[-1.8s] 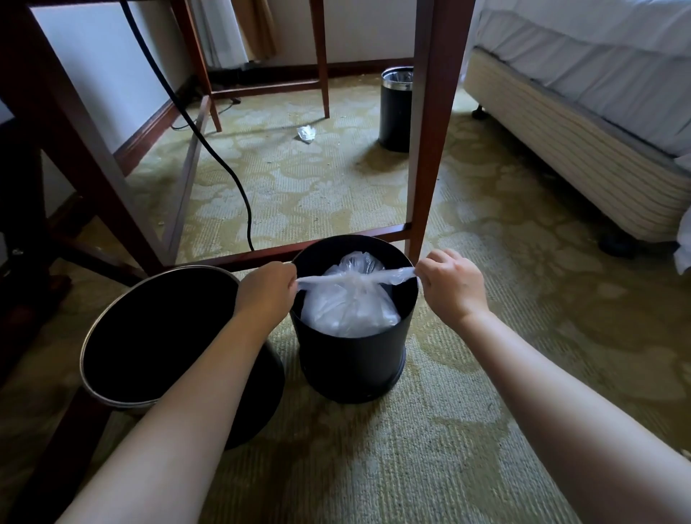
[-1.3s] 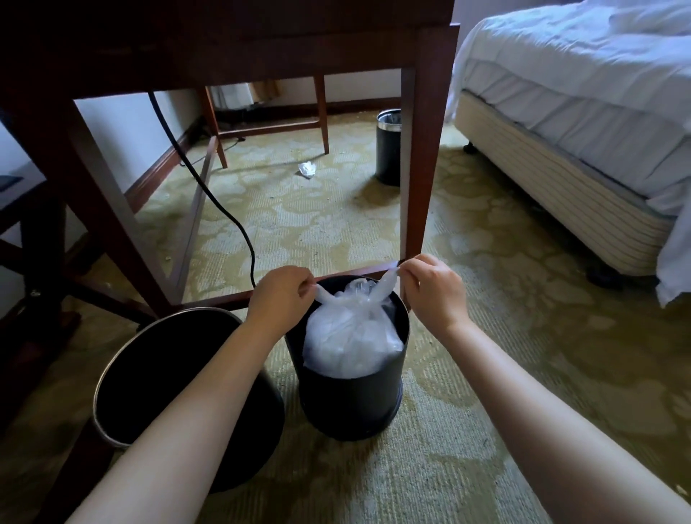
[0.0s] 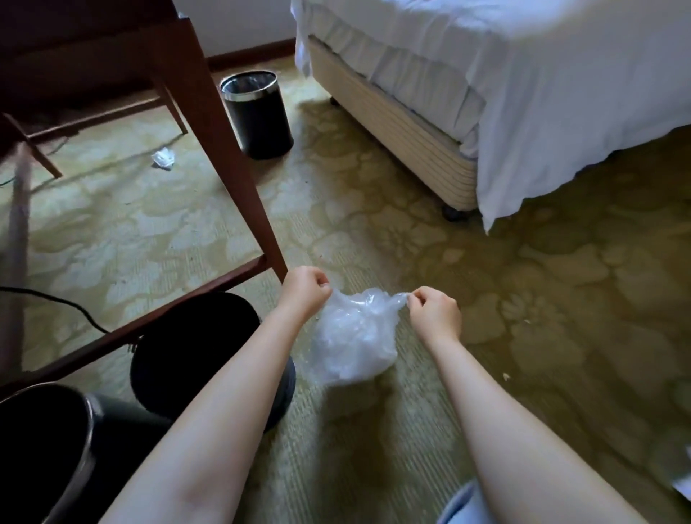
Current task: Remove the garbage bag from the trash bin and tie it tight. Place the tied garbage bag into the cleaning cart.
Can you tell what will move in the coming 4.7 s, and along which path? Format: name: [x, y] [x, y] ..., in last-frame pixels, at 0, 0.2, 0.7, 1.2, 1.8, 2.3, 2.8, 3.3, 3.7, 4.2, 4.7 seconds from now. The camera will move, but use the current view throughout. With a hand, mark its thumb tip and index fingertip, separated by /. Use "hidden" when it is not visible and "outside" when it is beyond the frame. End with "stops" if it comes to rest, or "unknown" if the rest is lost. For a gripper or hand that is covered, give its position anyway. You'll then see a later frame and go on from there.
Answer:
filled white garbage bag: [352, 337] [373, 352] [389, 379] stops
left hand: [324, 287]/[326, 294] [344, 312]/[337, 317] [334, 271]/[324, 261] outside unknown
right hand: [413, 294]/[409, 303] [414, 321]/[415, 324] [373, 268]/[386, 255] outside unknown

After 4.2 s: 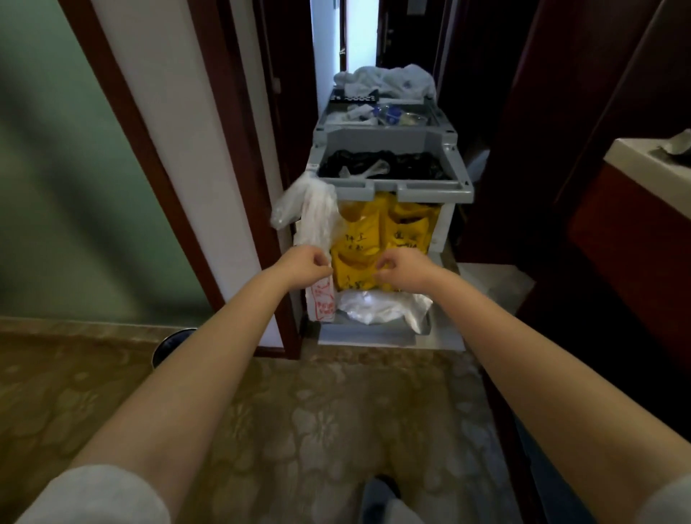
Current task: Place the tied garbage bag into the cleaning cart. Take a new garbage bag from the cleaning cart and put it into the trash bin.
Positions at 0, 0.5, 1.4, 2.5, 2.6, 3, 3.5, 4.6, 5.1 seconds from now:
empty clear garbage bag: [292, 202] [292, 202] [299, 189] [260, 205] [247, 230] [166, 494] hidden hidden hidden
left hand: [333, 269]/[328, 270] [301, 210]/[297, 212] [297, 169]/[297, 172] [257, 183]/[261, 182] [247, 206]/[245, 209] [148, 474]/[128, 503] unknown
right hand: [372, 273]/[375, 267] [342, 196]/[343, 198] [325, 189]/[320, 191] [283, 187]/[270, 175] [268, 206]/[257, 201] [174, 427]/[132, 436] unknown

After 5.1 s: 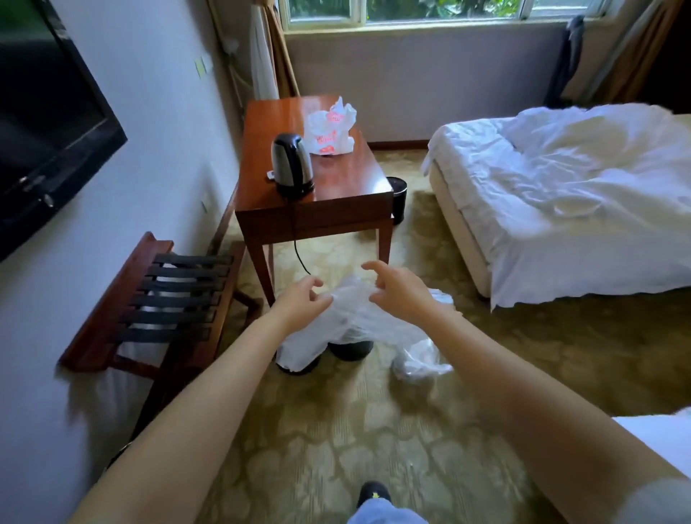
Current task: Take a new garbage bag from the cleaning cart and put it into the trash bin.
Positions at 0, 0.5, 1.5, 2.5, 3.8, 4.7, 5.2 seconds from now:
empty clear garbage bag: [351, 316] [322, 236] [360, 273] [354, 300] [353, 310] [353, 315] [350, 315]
left hand: [333, 292]/[322, 282] [326, 228]/[323, 200] [354, 273]/[349, 277] [344, 301]/[340, 300] [349, 301]/[345, 296] [355, 306]/[355, 282] [334, 327]/[335, 326]
right hand: [372, 291]/[363, 262] [338, 221]/[336, 206] [365, 275]/[369, 275] [369, 303]/[367, 301] [359, 298]/[364, 293] [364, 303]/[364, 304] [369, 325]/[368, 325]

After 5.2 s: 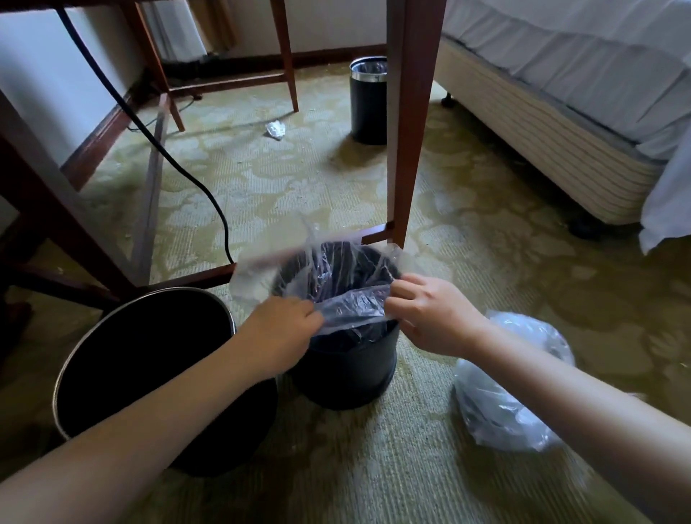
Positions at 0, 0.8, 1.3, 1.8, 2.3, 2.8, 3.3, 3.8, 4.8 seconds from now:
empty clear garbage bag: [340, 294] [313, 324] [321, 324] [345, 283] [353, 298] [341, 293] [338, 289] [338, 316] [332, 308]
left hand: [293, 337]/[297, 335] [340, 361]/[324, 372] [302, 295]/[295, 288] [326, 251]/[316, 229] [326, 259]/[306, 247] [340, 290]/[328, 281] [307, 319]/[304, 321] [300, 392]/[306, 388] [326, 359]/[308, 347]
right hand: [405, 316]/[399, 317] [382, 327]/[382, 316] [357, 241]/[366, 259] [387, 224]/[392, 239] [398, 268]/[401, 276] [362, 262]/[367, 262] [353, 321]/[362, 326] [384, 386]/[370, 382] [388, 354]/[392, 331]

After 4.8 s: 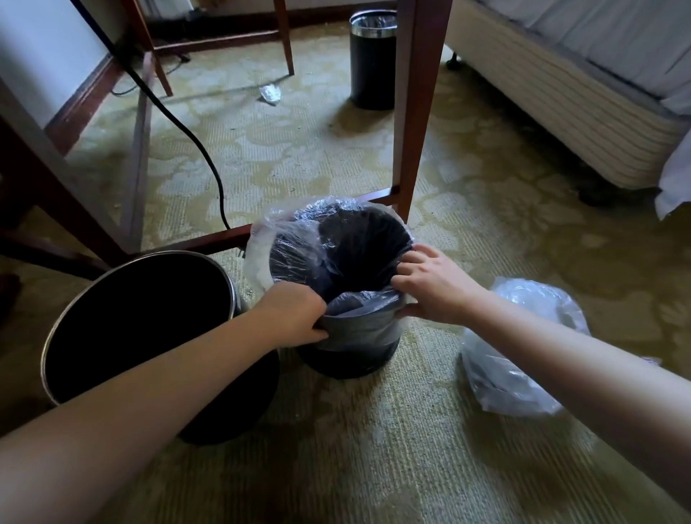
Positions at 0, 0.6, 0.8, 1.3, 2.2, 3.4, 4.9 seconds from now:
empty clear garbage bag: [337, 272] [336, 273] [333, 273] [331, 275] [338, 279] [346, 283] [347, 276]
left hand: [331, 326]/[312, 313] [315, 283]/[281, 291] [311, 273]/[298, 280] [301, 253]/[295, 263] [301, 225]/[292, 215] [308, 236]/[301, 207] [315, 249]/[316, 258]
right hand: [396, 320]/[400, 296] [348, 338]/[372, 319] [331, 288]/[341, 295] [333, 252]/[342, 259] [334, 209]/[314, 189] [347, 221]/[347, 209] [354, 278]/[352, 269]

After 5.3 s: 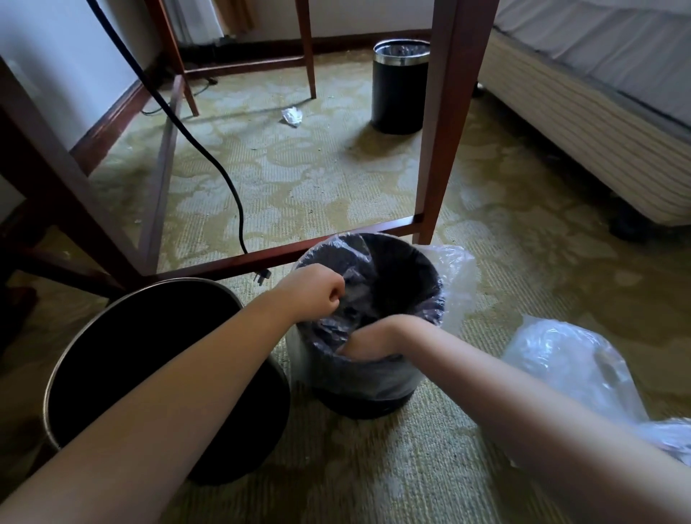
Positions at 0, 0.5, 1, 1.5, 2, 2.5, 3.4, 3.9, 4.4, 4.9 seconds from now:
left hand: [332, 294]/[336, 299] [342, 336]/[334, 339] [383, 247]/[379, 239] [393, 256]/[385, 252] [411, 350]/[405, 354] [385, 363]/[369, 358] [332, 292]/[327, 297] [317, 262]/[308, 273] [264, 226]/[256, 220] [124, 376]/[84, 344]
right hand: [339, 351]/[340, 356] [396, 335]/[402, 341] [401, 278]/[412, 256] [425, 242]/[426, 250] [394, 287]/[417, 277] [412, 272]/[426, 242] [369, 299]/[371, 297] [357, 259]/[351, 230] [296, 251]/[290, 219] [221, 346]/[229, 288]

